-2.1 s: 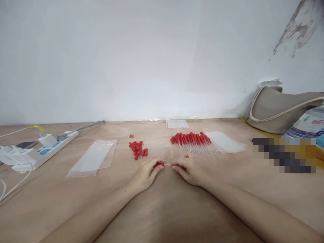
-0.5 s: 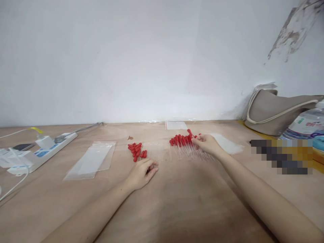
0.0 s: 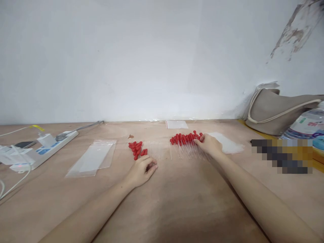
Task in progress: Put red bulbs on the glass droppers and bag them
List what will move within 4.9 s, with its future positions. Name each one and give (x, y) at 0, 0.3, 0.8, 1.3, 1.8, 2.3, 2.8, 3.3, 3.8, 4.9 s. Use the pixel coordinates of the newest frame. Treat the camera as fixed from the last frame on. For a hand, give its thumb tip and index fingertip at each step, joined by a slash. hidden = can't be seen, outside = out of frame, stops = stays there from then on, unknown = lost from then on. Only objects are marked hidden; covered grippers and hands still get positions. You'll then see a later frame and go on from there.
red rubber bulb: hidden hidden (144, 151) (150, 150) (163, 165) (160, 161) (160, 166) (160, 170) (172, 142) hidden
glass dropper tube: hidden hidden (166, 152) (177, 150) (173, 158) (172, 163) (170, 166) (170, 170) (177, 150) hidden
left hand: (155, 164)/(155, 164) (146, 153)/(146, 150) (146, 154)/(148, 153) (149, 155)/(153, 152) (162, 166)/(163, 162) (160, 163)/(164, 161) (162, 166)/(165, 167) (164, 172)/(165, 171) (154, 161)/(153, 156) (146, 154)/(144, 154)
right hand: (196, 139)/(200, 142) (179, 147)/(181, 150) (172, 150)/(170, 144) (181, 153)/(177, 151) (180, 161)/(174, 159) (177, 165)/(171, 163) (176, 167)/(169, 166) (172, 169)/(169, 171) (175, 150)/(176, 155) (160, 151)/(164, 149)

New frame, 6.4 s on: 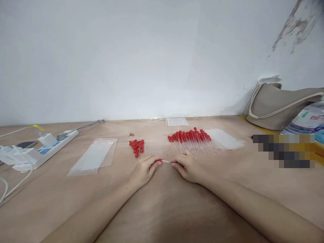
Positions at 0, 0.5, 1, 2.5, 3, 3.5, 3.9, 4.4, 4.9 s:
bunch of loose red bulbs: (137, 146) (137, 146) (137, 146) (140, 147) (147, 146) (152, 144) (152, 144) (150, 144) (151, 146)
glass dropper tube: hidden hidden hidden hidden hidden hidden hidden (155, 151) (168, 159)
left hand: (160, 162)/(163, 160) (161, 167)/(163, 166) (163, 168)/(166, 167) (138, 141)/(139, 136) (148, 137)/(149, 139) (154, 140)/(151, 139) (154, 140)/(152, 142) (148, 137)/(149, 140) (148, 144)/(150, 142)
right hand: (174, 163)/(171, 165) (173, 162)/(172, 164) (169, 163)/(170, 172) (152, 152)/(153, 154) (150, 152)/(153, 152) (158, 151)/(162, 152) (159, 149)/(162, 151) (154, 151)/(159, 153) (173, 165)/(176, 165)

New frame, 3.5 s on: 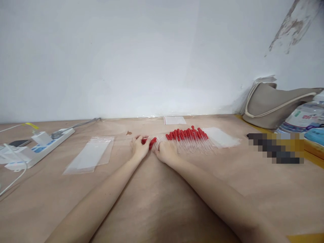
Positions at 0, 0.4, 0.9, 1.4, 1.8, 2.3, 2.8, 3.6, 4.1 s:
red rubber bulb: hidden hidden hidden hidden hidden (141, 150) (153, 156) (153, 159) (156, 165)
glass dropper tube: hidden hidden (152, 150) (165, 157) (163, 156) (165, 157) (169, 152) (164, 159) (166, 164)
left hand: (151, 139)/(149, 138) (151, 138)/(150, 140) (146, 135)/(147, 138) (146, 143)/(147, 141) (146, 148)/(148, 148) (144, 148)/(144, 149) (153, 156)/(155, 152) (156, 160)/(158, 161) (160, 167)/(161, 167)
right hand: (155, 149)/(160, 150) (156, 148)/(159, 149) (152, 150)/(156, 151) (170, 163)/(173, 163) (167, 161)/(169, 161) (170, 158)/(170, 160) (172, 154)/(170, 153) (169, 161)/(162, 160) (169, 164)/(167, 167)

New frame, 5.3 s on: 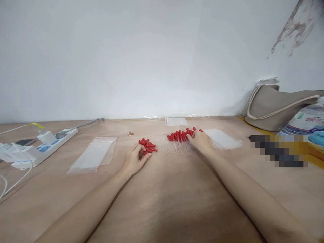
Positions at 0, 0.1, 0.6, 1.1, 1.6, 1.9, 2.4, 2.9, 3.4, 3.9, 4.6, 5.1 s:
red rubber bulb: hidden hidden hidden hidden hidden (139, 150) (151, 161) (154, 157) (157, 160) (159, 160) (160, 167) (160, 168)
glass dropper tube: hidden hidden hidden hidden hidden (154, 151) (171, 164) (170, 164) (171, 159) (169, 160) (170, 165) (170, 166)
left hand: (149, 153)/(146, 152) (147, 150)/(146, 150) (143, 148)/(146, 147) (145, 148)/(146, 149) (143, 147)/(144, 147) (142, 147)/(143, 147) (149, 163)/(158, 158) (155, 159)/(156, 156) (162, 162)/(156, 162) (162, 162)/(164, 160) (163, 167)/(166, 168) (164, 169)/(164, 170)
right hand: (188, 135)/(193, 138) (185, 136)/(189, 138) (148, 156)/(152, 156) (156, 160)/(159, 160) (151, 154)/(155, 154) (156, 151)/(159, 154) (182, 161)/(183, 163) (174, 163)/(175, 165) (175, 160)/(172, 161) (174, 162)/(170, 163) (175, 162)/(174, 165) (175, 166)/(176, 171)

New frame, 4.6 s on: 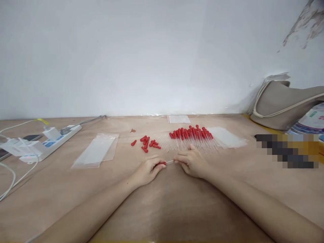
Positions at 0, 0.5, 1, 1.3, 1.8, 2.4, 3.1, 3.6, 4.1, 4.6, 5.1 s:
red rubber bulb: (162, 164) (161, 165) (162, 168) (163, 151) (191, 129) hidden hidden hidden hidden hidden hidden
glass dropper tube: (172, 162) (171, 164) (171, 166) (172, 160) (196, 138) hidden hidden hidden hidden hidden hidden
red rubber bulb: (134, 143) (134, 143) (134, 143) (134, 143) (133, 142) (130, 140) (148, 151) (160, 156) (160, 160) stops
glass dropper tube: hidden hidden hidden hidden hidden (169, 144) (172, 140) (171, 156) (170, 159) stops
left hand: (165, 164)/(167, 165) (165, 166)/(166, 167) (165, 169)/(168, 168) (156, 155)/(158, 146) (136, 143)/(135, 141) (131, 141)/(130, 138) (150, 151)/(151, 149) (164, 159)/(165, 159) (164, 161)/(165, 163) (166, 164)/(165, 166) (165, 162)/(166, 163)
right hand: (177, 160)/(176, 163) (177, 164)/(177, 168) (172, 165)/(175, 175) (174, 158)/(176, 165) (190, 132)/(193, 138) (170, 141)/(172, 141) (171, 140)/(172, 141) (177, 160)/(173, 158) (175, 160)/(172, 161) (174, 160)/(172, 162) (172, 159)/(174, 166)

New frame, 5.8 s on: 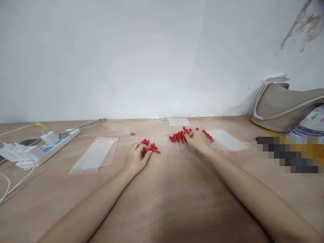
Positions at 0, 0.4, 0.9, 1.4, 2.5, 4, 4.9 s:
red rubber bulb: (143, 153) (143, 154) (141, 155) (149, 155) (160, 167) (181, 134) hidden
glass dropper tube: hidden hidden (170, 149) (175, 145) (170, 165) (185, 144) hidden
left hand: (151, 151)/(149, 150) (152, 153)/(148, 149) (144, 154)/(144, 149) (151, 156)/(153, 153) (163, 167)/(166, 169) (151, 152)/(151, 148) (150, 148)/(151, 144)
right hand: (187, 135)/(190, 141) (176, 139)/(179, 141) (171, 146)/(172, 145) (175, 142)/(174, 142) (174, 163)/(172, 165) (182, 138)/(186, 142) (169, 140)/(172, 142)

